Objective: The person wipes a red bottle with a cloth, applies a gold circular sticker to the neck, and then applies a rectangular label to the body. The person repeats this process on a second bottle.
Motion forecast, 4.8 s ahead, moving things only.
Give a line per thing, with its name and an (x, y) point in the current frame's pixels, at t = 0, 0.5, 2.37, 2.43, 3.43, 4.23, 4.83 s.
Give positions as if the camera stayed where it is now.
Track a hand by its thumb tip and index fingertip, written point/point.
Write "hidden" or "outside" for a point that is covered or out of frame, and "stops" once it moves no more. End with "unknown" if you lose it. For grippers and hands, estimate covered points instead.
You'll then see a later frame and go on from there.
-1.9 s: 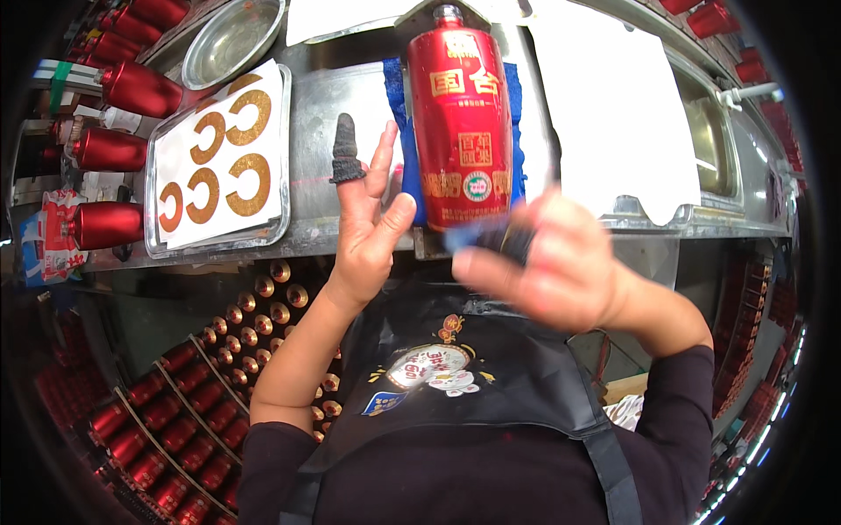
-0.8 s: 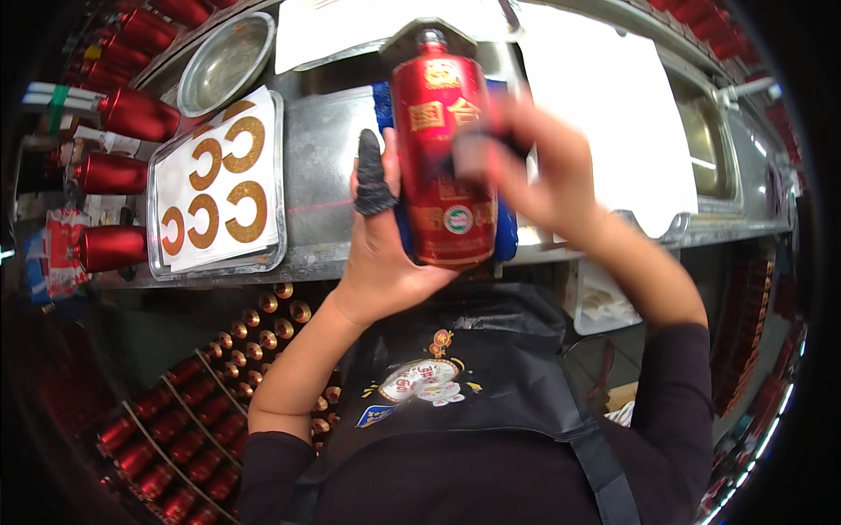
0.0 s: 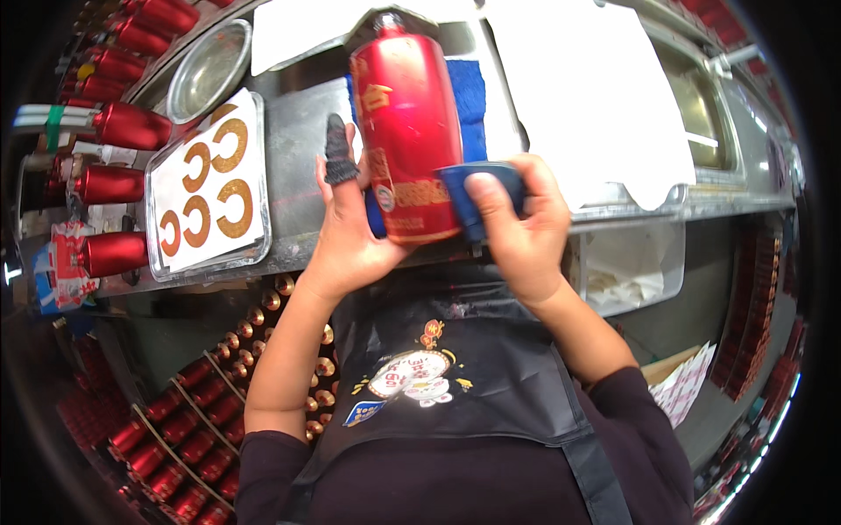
red bottle with gold lettering: (407, 131) (396, 137) (391, 133) (393, 139) (401, 139) (395, 144) (395, 144)
blue squeegee: (478, 194) (471, 207) (448, 186) (448, 133) (477, 234) (519, 217) (441, 205)
left hand: (437, 233)/(355, 130) (439, 227)/(380, 131) (469, 233)/(398, 149) (467, 227)/(398, 146) (439, 234)/(386, 158) (434, 263)/(410, 222) (396, 220)/(398, 170)
right hand: (484, 182)/(492, 173) (446, 196)/(461, 187) (441, 167)/(434, 159) (437, 127)/(440, 117) (472, 233)/(472, 216) (501, 203)/(523, 205) (440, 183)/(454, 170)

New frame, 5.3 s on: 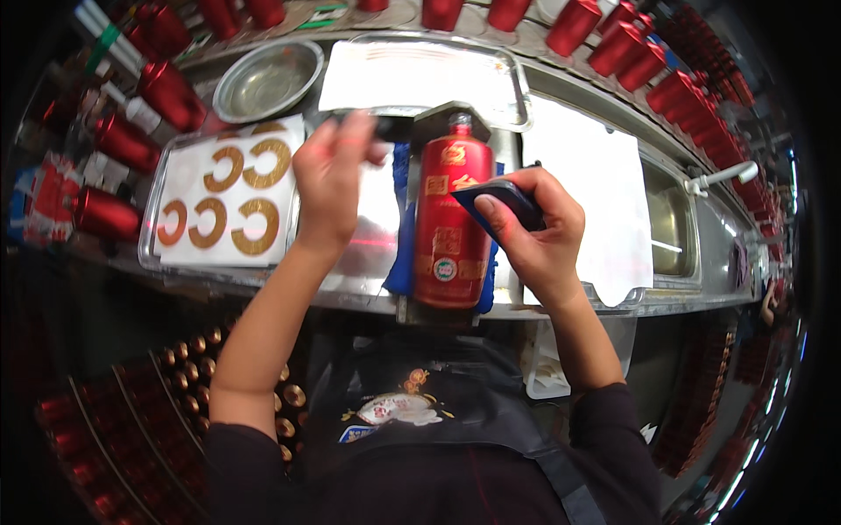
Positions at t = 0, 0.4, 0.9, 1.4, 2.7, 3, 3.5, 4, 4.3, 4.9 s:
red bottle with gold lettering: (452, 217) (460, 210) (251, 393) outside hidden hidden hidden hidden hidden hidden
blue squeegee: (499, 203) (545, 299) (426, 340) hidden hidden (561, 223) (566, 269) (568, 314) (568, 320) (556, 308)
large white cover sheet: (594, 197) (594, 197) (594, 197) (594, 197) (594, 197) (594, 197) (594, 197) (582, 206) stops
left hand: (361, 113)/(376, 142) (473, 95)/(446, 102) (180, 300)/(181, 263) outside (342, 505)/(351, 505) (227, 375)/(220, 369) (436, 254)/(428, 213) (491, 268)/(502, 235) (497, 269)/(503, 234) (528, 281)/(516, 257)
right hand: (487, 196)/(496, 183) (517, 271)/(529, 232) (412, 337)/(350, 306) (324, 242)/(278, 227) (391, 194)/(358, 181) (546, 178)/(541, 153) (537, 296)/(546, 270) (542, 294)/(542, 274) (544, 293)/(544, 281) (559, 261)/(562, 265)

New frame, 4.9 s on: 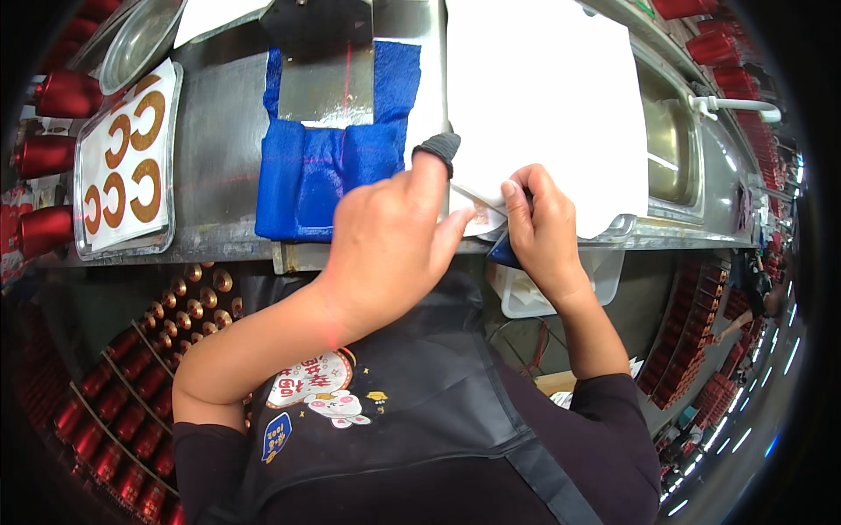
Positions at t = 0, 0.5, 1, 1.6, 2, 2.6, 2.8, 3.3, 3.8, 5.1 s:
blue squeegee: (506, 249) (652, 162) (579, 155) (648, 202) (687, 237) (581, 315) (617, 303) (561, 173) (552, 174) hidden
large white cover sheet: (545, 115) (591, 81) (599, 65) (636, 22) (666, 152) (597, 298) (597, 298) hidden hidden hidden
plain red bottle: (68, 94) (68, 94) (68, 94) (68, 94) (68, 94) (68, 94) (68, 94) (68, 94) (81, 90) (191, 136)
left hand: (455, 219)/(433, 187) (452, 213)/(456, 156) (386, 164)/(381, 99) (290, 165)/(277, 141) (290, 182)/(282, 136) (294, 194)/(282, 149) (243, 153)/(231, 124) (143, 26)/(130, 38) (71, 62)/(44, 96) (190, 191)/(182, 71)
right hand: (510, 186)/(516, 190) (692, 134)/(685, 134) (586, 107)/(621, 103) (667, 91)/(658, 83) (709, 180)/(701, 161) (599, 305)/(595, 307) (647, 292)/(651, 289) (569, 104)/(568, 82) (556, 112)/(552, 98) (268, 169)/(259, 29)

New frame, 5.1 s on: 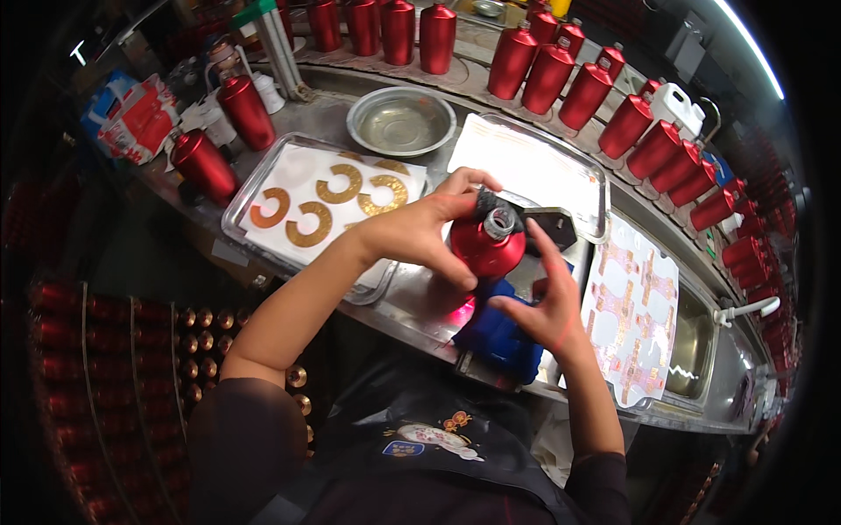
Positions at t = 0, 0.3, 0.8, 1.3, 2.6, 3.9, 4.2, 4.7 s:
gold C-shaped sticker: (339, 182) (339, 182) (339, 182) (300, 159) (489, 314) (497, 261) stops
left hand: (469, 287)/(509, 221) (450, 292)/(475, 214) (298, 183)/(269, 165) (292, 169)/(265, 160) (450, 292)/(431, 240) (481, 260)/(467, 211) (480, 259)/(469, 211) (486, 265)/(473, 215)
right hand: (495, 301)/(533, 221) (476, 308)/(506, 237) (474, 316)/(512, 248) (497, 312)/(532, 250) (523, 324)/(529, 308) (512, 256)/(539, 200) stops

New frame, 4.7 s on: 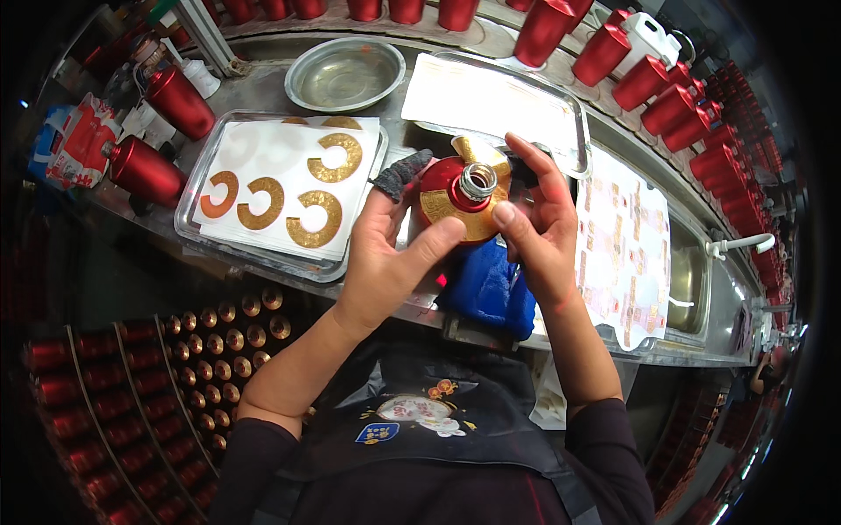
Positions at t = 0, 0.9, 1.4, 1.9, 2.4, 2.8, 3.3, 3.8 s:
plain red bottle: (460, 206) (459, 209) (452, 207) (459, 207) (457, 204) (456, 218) (451, 221) (444, 233)
gold C-shaped sticker: (470, 213) (472, 217) (476, 207) (479, 207) (464, 196) (456, 201) (447, 215) (440, 225)
left hand: (458, 223)/(436, 164) (448, 201)/(440, 163) (471, 266)/(447, 212) (440, 231)/(414, 181) (474, 264)/(455, 233) (473, 255)/(435, 194) (462, 264)/(444, 169) (450, 279)/(449, 174)
right hand: (488, 211)/(510, 138) (481, 217)/(509, 145) (485, 215)/(513, 143) (485, 211)/(513, 140) (495, 190)/(502, 140) (491, 184)/(491, 127) (487, 199)/(491, 134) (482, 210)/(491, 142)

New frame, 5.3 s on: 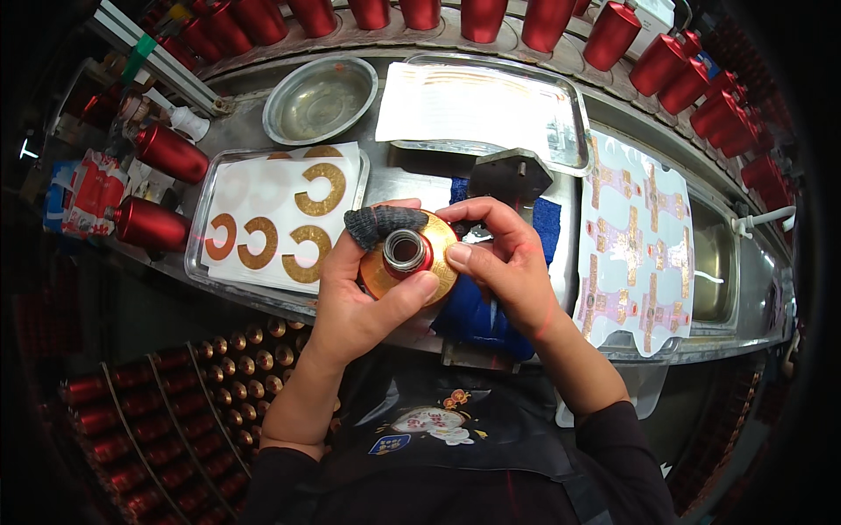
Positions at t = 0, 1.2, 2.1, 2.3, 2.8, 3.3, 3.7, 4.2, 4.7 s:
blue squeegee: hidden (482, 200) (427, 286) (414, 296) (418, 304) (433, 287) (433, 286) (438, 293) (398, 304)
plain red bottle: (407, 260) (411, 259) (417, 255) (430, 250) (430, 255) (425, 254) (430, 250) (420, 253) (422, 248)
gold C-shaped sticker: (418, 266) (414, 270) (418, 262) (431, 256) (433, 260) (422, 258) (425, 258) (416, 256) (425, 255)
left hand: (430, 280)/(412, 208) (423, 293)/(401, 213) (439, 304)/(409, 218) (457, 290)/(411, 220) (466, 277)/(398, 223) (456, 290)/(403, 221) (458, 297)/(413, 218) (448, 302)/(399, 215) (453, 284)/(399, 223)
right hand: (451, 260)/(444, 219) (464, 202)/(474, 175) (465, 307)/(439, 307) (449, 316)/(420, 314) (459, 301)/(430, 305) (455, 293)/(435, 293) (454, 296)/(433, 293) (444, 297)/(431, 293) (419, 330)/(395, 320)

